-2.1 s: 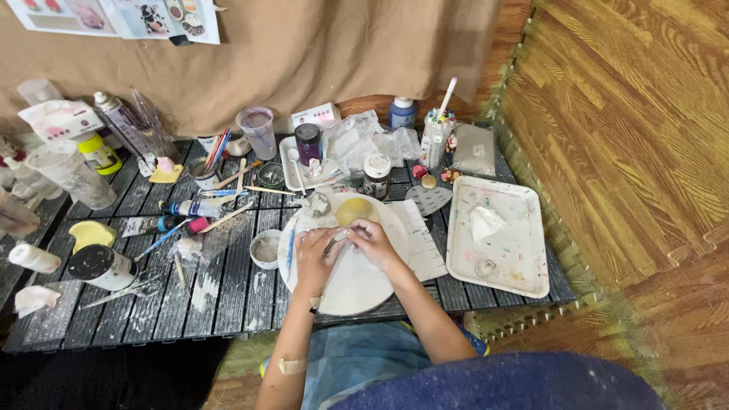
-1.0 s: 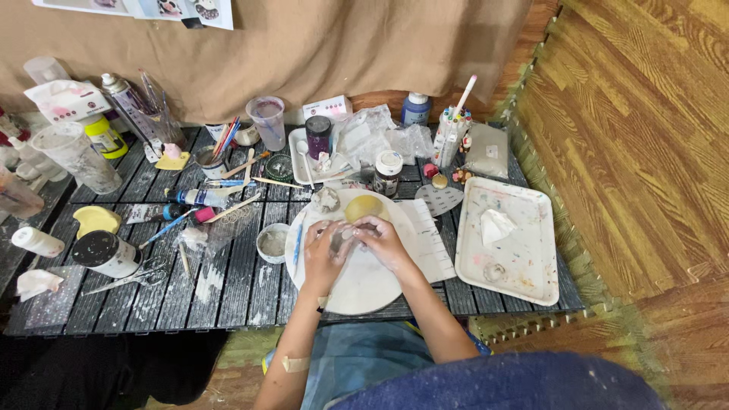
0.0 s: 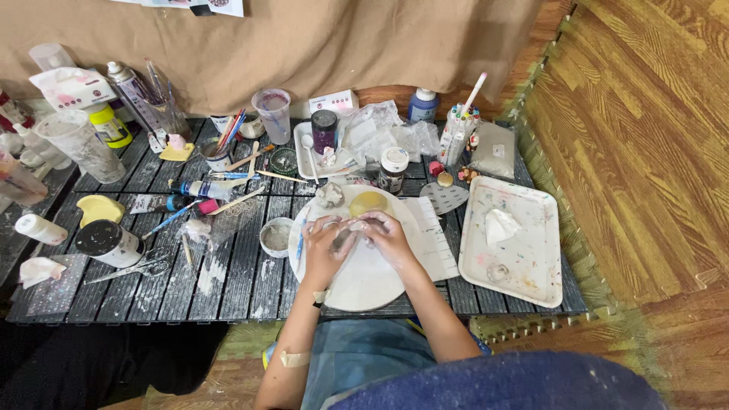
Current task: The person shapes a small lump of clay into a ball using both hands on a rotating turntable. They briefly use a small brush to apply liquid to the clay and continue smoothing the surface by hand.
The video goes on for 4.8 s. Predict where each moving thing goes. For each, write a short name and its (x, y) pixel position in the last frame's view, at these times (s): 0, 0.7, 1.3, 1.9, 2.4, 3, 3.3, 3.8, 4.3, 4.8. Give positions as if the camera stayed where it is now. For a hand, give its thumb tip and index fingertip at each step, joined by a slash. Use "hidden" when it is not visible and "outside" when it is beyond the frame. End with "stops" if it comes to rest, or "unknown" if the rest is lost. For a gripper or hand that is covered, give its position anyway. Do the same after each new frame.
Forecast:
gray clay ball: (342, 238) (340, 239) (340, 239) (340, 239) (340, 239) (340, 239) (339, 240) (325, 232) (318, 219) (315, 218)
small gray clay piece: hidden (376, 218) (372, 236) (377, 251) (386, 249) (377, 246) (377, 246) (377, 246) hidden hidden
light blue sculpting tool with white tips: (302, 239) (287, 239) (274, 239) (285, 236) (375, 258) (414, 238) (421, 232) (354, 182) (362, 185) (357, 188)
left hand: (355, 238)/(353, 222) (333, 256)/(312, 226) (263, 260)/(257, 252) (267, 262)/(260, 253) (362, 278)/(357, 272) (348, 265)/(342, 229) (350, 254)/(342, 229) (343, 233)/(327, 210) (335, 224)/(315, 206) (331, 218)/(310, 207)
right hand: (365, 228)/(364, 220) (373, 223)/(374, 210) (365, 231)/(360, 216) (367, 254)/(368, 238) (367, 245)/(376, 237) (399, 231)/(398, 217) (404, 223)/(402, 213) (342, 198)/(339, 202) (353, 188)/(347, 197) (337, 202)/(332, 197)

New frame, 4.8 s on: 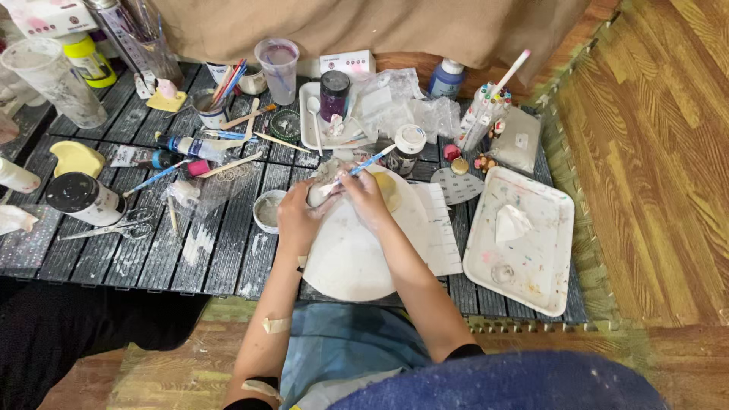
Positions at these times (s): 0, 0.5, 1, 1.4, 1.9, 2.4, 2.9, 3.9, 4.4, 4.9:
light blue sculpting tool with white tips: (366, 164) (367, 161) (359, 167) (365, 166) (366, 166) (367, 167) (369, 167) (364, 166) (365, 192) (354, 214)
right hand: (343, 178)/(339, 172) (348, 168)/(343, 165) (341, 174)/(338, 173) (341, 176)/(339, 175) (347, 174)/(343, 171) (347, 174)/(343, 174) (349, 174)/(346, 172) (348, 174)/(343, 172) (371, 209)/(381, 207) (375, 243)/(381, 229)

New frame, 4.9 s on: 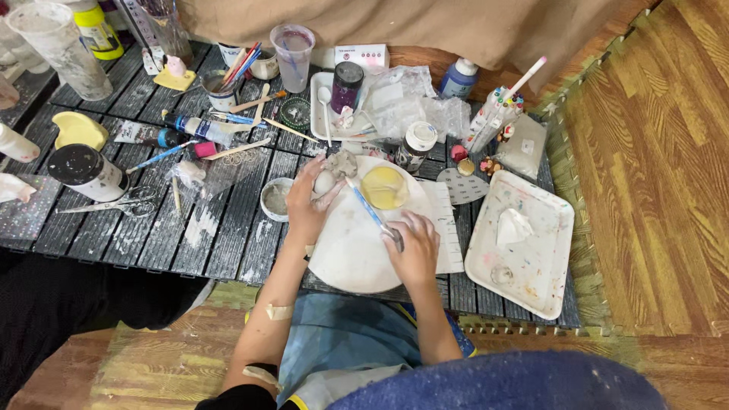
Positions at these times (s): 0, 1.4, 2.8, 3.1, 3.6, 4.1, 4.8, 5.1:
gray clay ball: (323, 182) (236, 182) (241, 184) (239, 190) (234, 179) (328, 166) (390, 180) (391, 179)
light blue sculpting tool with white tips: (367, 206) (381, 220) stops
dark blue paintbrush: hidden (292, 29) hidden (284, 27) (339, 38) (407, 147) (464, 161) (452, 162)
left hand: (341, 183)/(323, 164) (259, 183)/(232, 163) (261, 184)/(240, 168) (257, 187)/(238, 174) (249, 182)/(228, 164) (339, 178)/(329, 150) (393, 193)/(397, 161) (393, 193)/(400, 161)
right hand: (383, 236)/(391, 223) (289, 44)/(286, 32) (272, 50)/(273, 39) (284, 18)/(288, 15) (369, 14)/(371, 13) (452, 129)/(450, 124) (520, 154)/(519, 153) (500, 150)/(499, 147)

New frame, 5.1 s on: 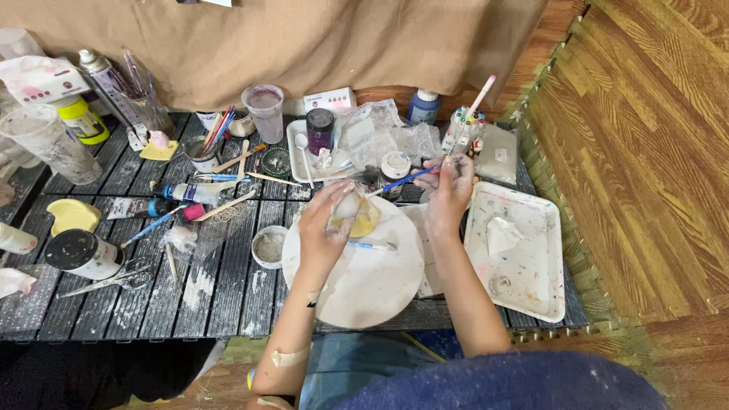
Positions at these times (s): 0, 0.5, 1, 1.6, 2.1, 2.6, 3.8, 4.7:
gray clay ball: (346, 205) (345, 205) (340, 200) (277, 240) (263, 225) (299, 210) (344, 175) (346, 180)
dark blue paintbrush: (408, 179) (416, 175) (407, 182) (325, 92) hidden hidden hidden hidden
left hand: (352, 218)/(350, 187) (350, 216)/(349, 186) (354, 208)/(343, 180) (292, 244)/(272, 222) (280, 227)/(259, 205) (317, 216)/(297, 194) (348, 187)/(340, 163) (354, 191)/(344, 166)
right hand: (448, 161)/(448, 158) (463, 161)/(463, 158) (445, 166)/(443, 162) (346, 79)/(347, 76) (349, 172)/(344, 148) (383, 267)/(382, 256) (385, 173)/(383, 165) (367, 178)/(366, 169)

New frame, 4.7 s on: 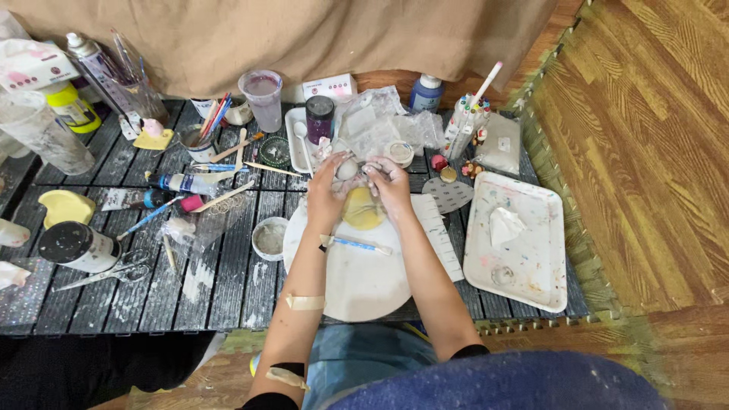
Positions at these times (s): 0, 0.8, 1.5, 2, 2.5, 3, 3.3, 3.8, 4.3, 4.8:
gray clay ball: (346, 170) (347, 169) (350, 172) (351, 173) (348, 173) (351, 174) (355, 173) (364, 173) stops
left hand: (354, 182)/(344, 155) (359, 179)/(333, 145) (357, 185)/(344, 152) (358, 186)/(343, 153) (355, 186)/(342, 154) (357, 186)/(345, 157) (361, 185)/(349, 157) (375, 184)/(368, 161) stops
right hand: (367, 168)/(366, 159) (372, 172)/(370, 163) (374, 171)/(373, 164) (370, 173)/(373, 166) (362, 178)/(360, 166) (357, 180)/(363, 164) (377, 167)/(364, 155) stops

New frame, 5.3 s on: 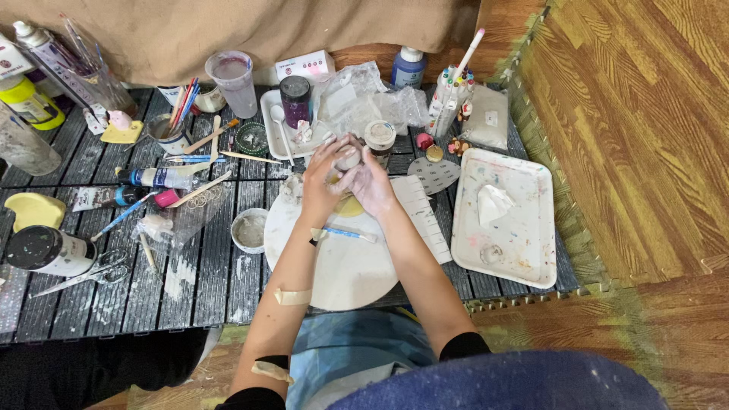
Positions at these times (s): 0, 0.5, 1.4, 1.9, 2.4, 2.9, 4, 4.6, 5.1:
left hand: (357, 170)/(351, 152) (358, 174)/(345, 141) (355, 176)/(351, 146) (357, 171)/(344, 143) (350, 170)/(338, 145) (353, 168)/(334, 145) (355, 174)/(343, 148) (352, 180)/(350, 148) (354, 178)/(350, 146)
right hand: (368, 148)/(348, 137) (367, 148)/(348, 135) (362, 152)/(347, 136) (357, 152)/(340, 141) (342, 166)/(343, 147) (348, 160)/(338, 145) (362, 155)/(346, 145) (366, 158)/(350, 142) (377, 145)/(349, 140)

